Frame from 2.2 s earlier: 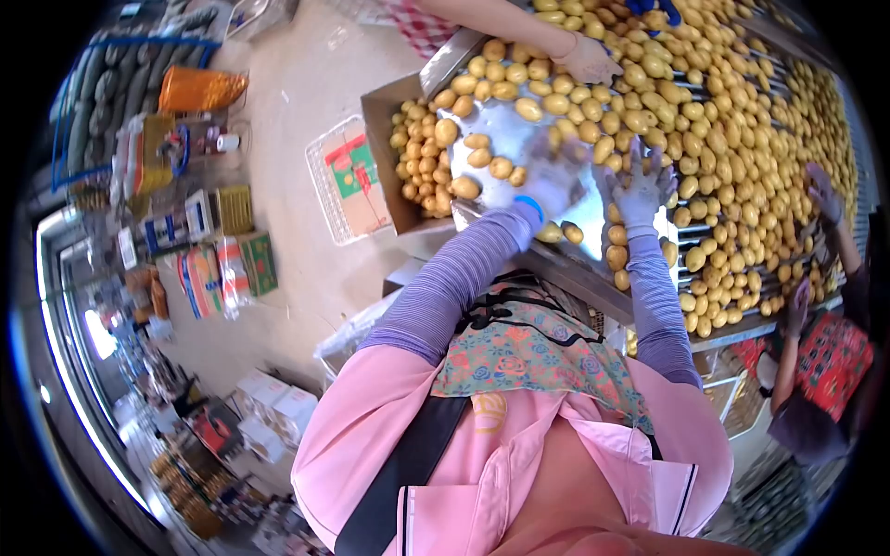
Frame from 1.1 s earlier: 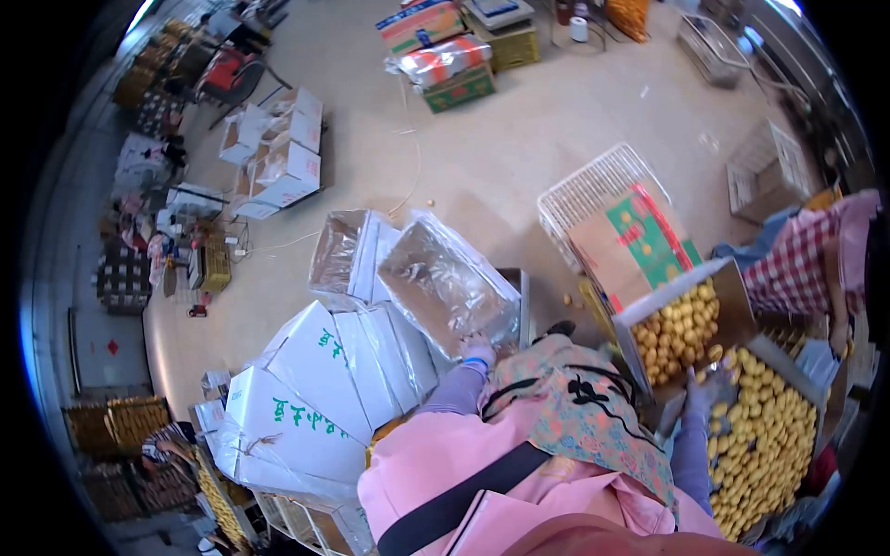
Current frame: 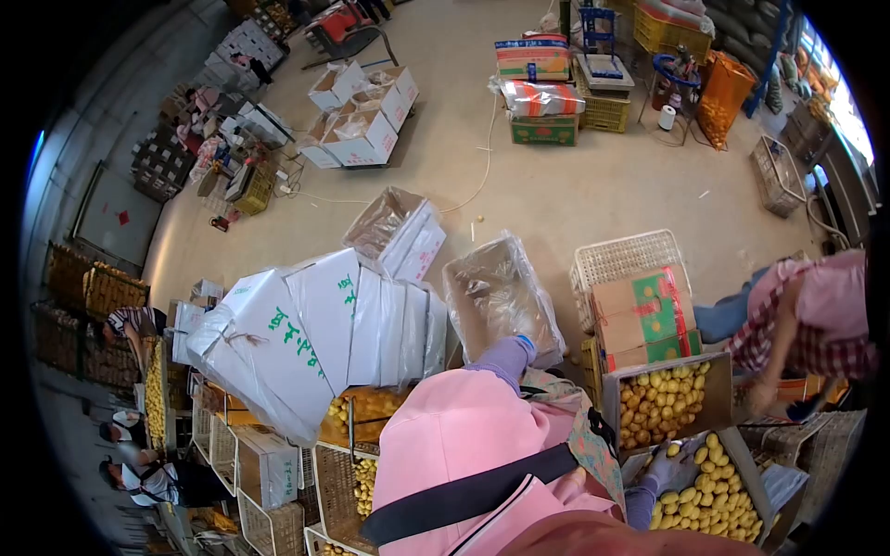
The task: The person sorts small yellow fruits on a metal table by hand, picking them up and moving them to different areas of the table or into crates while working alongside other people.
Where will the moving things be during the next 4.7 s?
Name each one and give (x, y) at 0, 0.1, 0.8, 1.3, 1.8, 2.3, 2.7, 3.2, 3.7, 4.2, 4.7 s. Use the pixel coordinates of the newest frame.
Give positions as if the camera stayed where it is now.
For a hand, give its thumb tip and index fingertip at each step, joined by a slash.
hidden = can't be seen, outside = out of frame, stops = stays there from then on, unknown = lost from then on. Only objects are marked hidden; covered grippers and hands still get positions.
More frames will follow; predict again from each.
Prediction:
white cardboard box with plastic liner: (501, 299) (506, 302) (565, 313) (608, 346) (635, 369) (684, 394) (696, 408) (705, 477) (711, 490) stops
left hand: (529, 360)/(527, 352) (525, 362)/(523, 354) (546, 375)/(545, 367) (573, 390)/(569, 381) (574, 401)/(571, 392) (613, 423)/(611, 413) (611, 442)/(614, 439) (678, 458)/(680, 450) (600, 553)/outside (605, 554)/outside (586, 531)/(590, 544)
right hand: (668, 439)/(689, 441) (667, 440)/(688, 440) (668, 447)/(690, 447) (669, 453)/(689, 451) (670, 457)/(689, 453) (657, 471)/(677, 468) (622, 521)/(632, 524) (613, 514)/(619, 515) outside outside outside

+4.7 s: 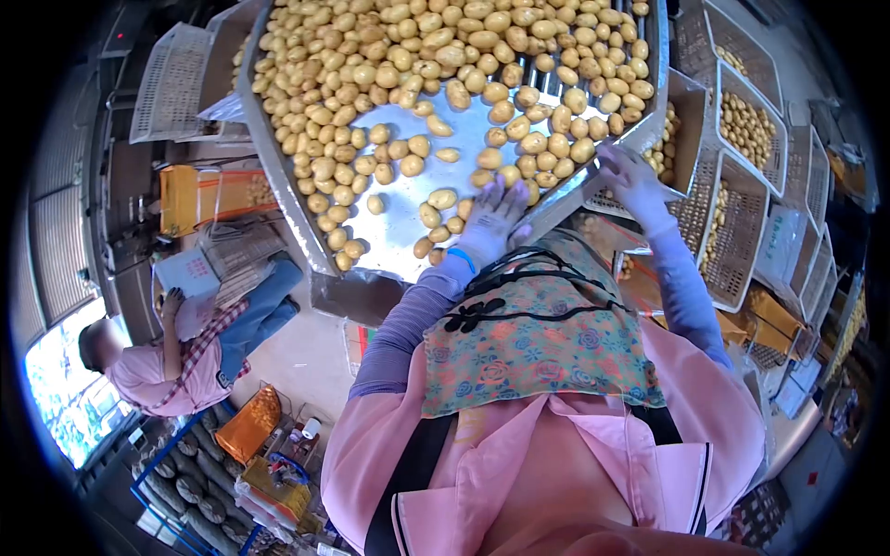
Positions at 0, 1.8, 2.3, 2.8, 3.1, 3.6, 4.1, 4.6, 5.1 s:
small yellow potato: hidden hidden hidden hidden (568, 144) (616, 217) hidden hidden hidden
handful of blemished potatoes: hidden hidden hidden hidden hidden hidden hidden (578, 88) (609, 149)
left hand: (514, 218)/(510, 189) (513, 213)/(506, 174) (474, 195)/(449, 168) (423, 125)/(418, 111) (422, 131)/(426, 121) (571, 211)/(572, 171) (511, 178)/(491, 139) (499, 107)/(502, 97) (577, 109)/(574, 95)
right hand: (614, 180)/(612, 157) (753, 89)/(724, 73) (512, 194)/(494, 167) (511, 69)/(510, 36) (556, 140)/(555, 114) (600, 195)/(588, 187) (571, 113)/(561, 86) (564, 87)/(553, 75) (623, 126)/(598, 131)

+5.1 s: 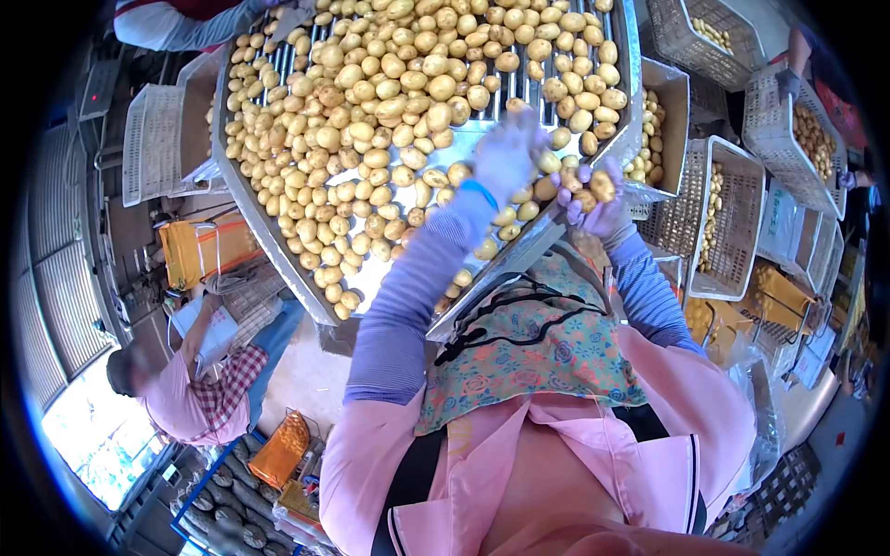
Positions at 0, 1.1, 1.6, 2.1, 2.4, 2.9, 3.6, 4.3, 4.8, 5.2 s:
handful of blemished potatoes: (585, 186) (620, 185) (600, 181) (431, 272) (293, 263) (88, 222) hidden hidden hidden hidden
oval yellow potato: hidden (518, 123) (511, 165) (427, 265) (294, 271) hidden hidden hidden hidden hidden
few small yellow potatoes: hidden hidden hidden hidden hidden hidden hidden hidden (489, 205) (470, 253)
left hand: (547, 148)/(544, 130) (560, 158)/(555, 129) (516, 156)/(519, 142) (429, 259)/(415, 234) (262, 263)/(273, 221) (313, 173)/(286, 169) (432, 244)/(392, 231) (421, 186)/(415, 168) (363, 196)/(348, 181) (369, 198)/(346, 187)
right hand: (599, 158)/(572, 168) (645, 171)/(621, 151) (624, 168)/(602, 151) (429, 288)/(399, 245) (412, 263)/(397, 207) (503, 235)/(494, 192) (504, 126)/(495, 103) (499, 209)/(485, 182) (480, 194)/(471, 189) (449, 233)/(441, 239)

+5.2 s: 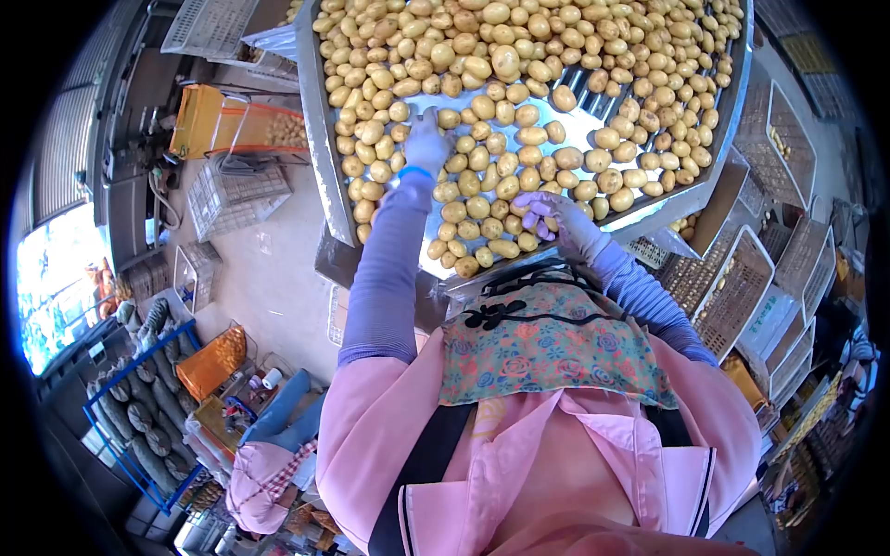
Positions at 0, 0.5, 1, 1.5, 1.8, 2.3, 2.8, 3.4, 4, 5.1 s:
few small yellow potatoes: (547, 222) (610, 228) (621, 237) (727, 287) hidden hidden hidden hidden hidden hidden
left hand: (455, 130)/(435, 109) (432, 126)/(429, 112) (554, 167)/(567, 170) (531, 241)/(538, 207) (502, 159)/(480, 133) (452, 188)/(422, 163) (433, 175)/(407, 144) (511, 201)/(515, 169) (476, 236)/(474, 213) (521, 235)/(515, 192)
right hand: (536, 196)/(522, 198) (613, 199)/(594, 191) (641, 207)/(633, 180) (736, 291)/(730, 275) (684, 309)/(682, 303) (667, 276)/(671, 265) (541, 218)/(528, 181) (582, 162)/(583, 128) (517, 232)/(505, 194) (604, 219)/(613, 185)

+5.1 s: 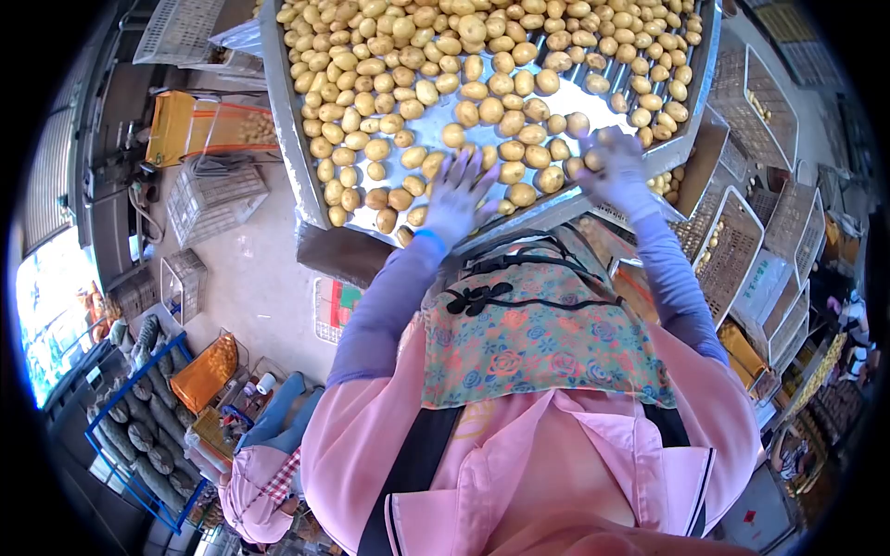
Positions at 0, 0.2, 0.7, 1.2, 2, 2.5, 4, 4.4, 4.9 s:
left hand: (495, 200)/(484, 155) (418, 200)/(413, 169) (482, 90)/(447, 65) (466, 157)/(468, 132) (450, 99)/(433, 73) (493, 114)/(487, 104) (433, 154)/(410, 128) (452, 93)/(405, 77) (440, 207)/(431, 172)
right hand: (580, 176)/(586, 141) (498, 194)/(481, 161) (505, 7)/outside (544, 120)/(545, 83) (563, 188)/(555, 168) (635, 262)/(631, 257) (491, 219)/(470, 203) (567, 51)/(580, 23) (528, 158)/(522, 128)

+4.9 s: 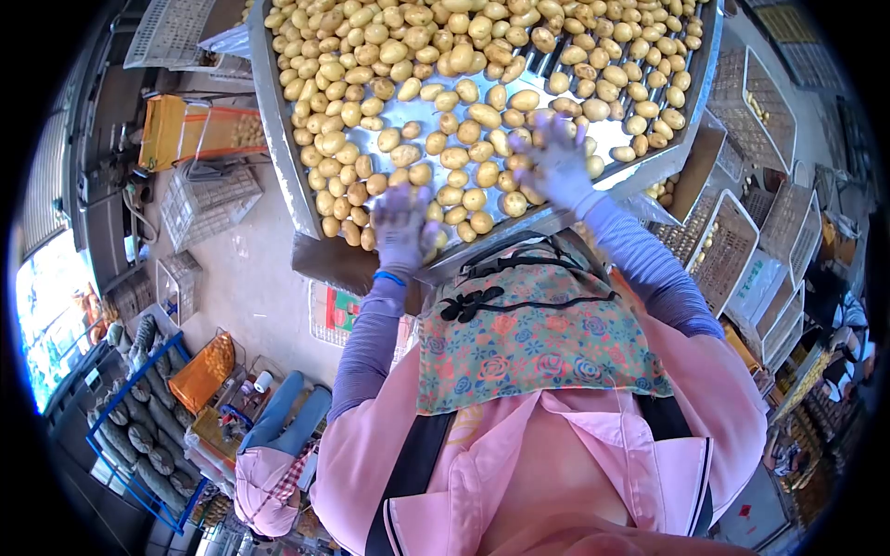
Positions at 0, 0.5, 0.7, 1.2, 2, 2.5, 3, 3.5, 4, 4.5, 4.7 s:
handful of brownish potatoes: hidden hidden hidden (574, 95) (509, 150) (475, 160) (481, 173) (470, 175) hidden hidden hidden
few yellow potatoes: hidden hidden hidden hidden hidden hidden hidden (544, 94) (551, 77) (475, 181) (471, 183)
left hand: (432, 218)/(423, 184) (516, 207)/(504, 170) (476, 161)/(477, 137) (406, 113)/(393, 92) (447, 121)/(507, 109) (420, 138)/(471, 119) (420, 140)/(469, 120) (415, 144)/(467, 130) outside (471, 174)/(477, 144) (446, 156)/(476, 141)
right hand: (520, 170)/(514, 139) (500, 65)/(493, 45) (501, 62)/(489, 50) (572, 100)/(567, 77) (531, 125)/(528, 93) (563, 53)/(558, 36) (530, 62)/(525, 48) (527, 66)/(525, 42) (540, 81)/(540, 53) (465, 196)/(461, 156) (472, 201)/(463, 161)

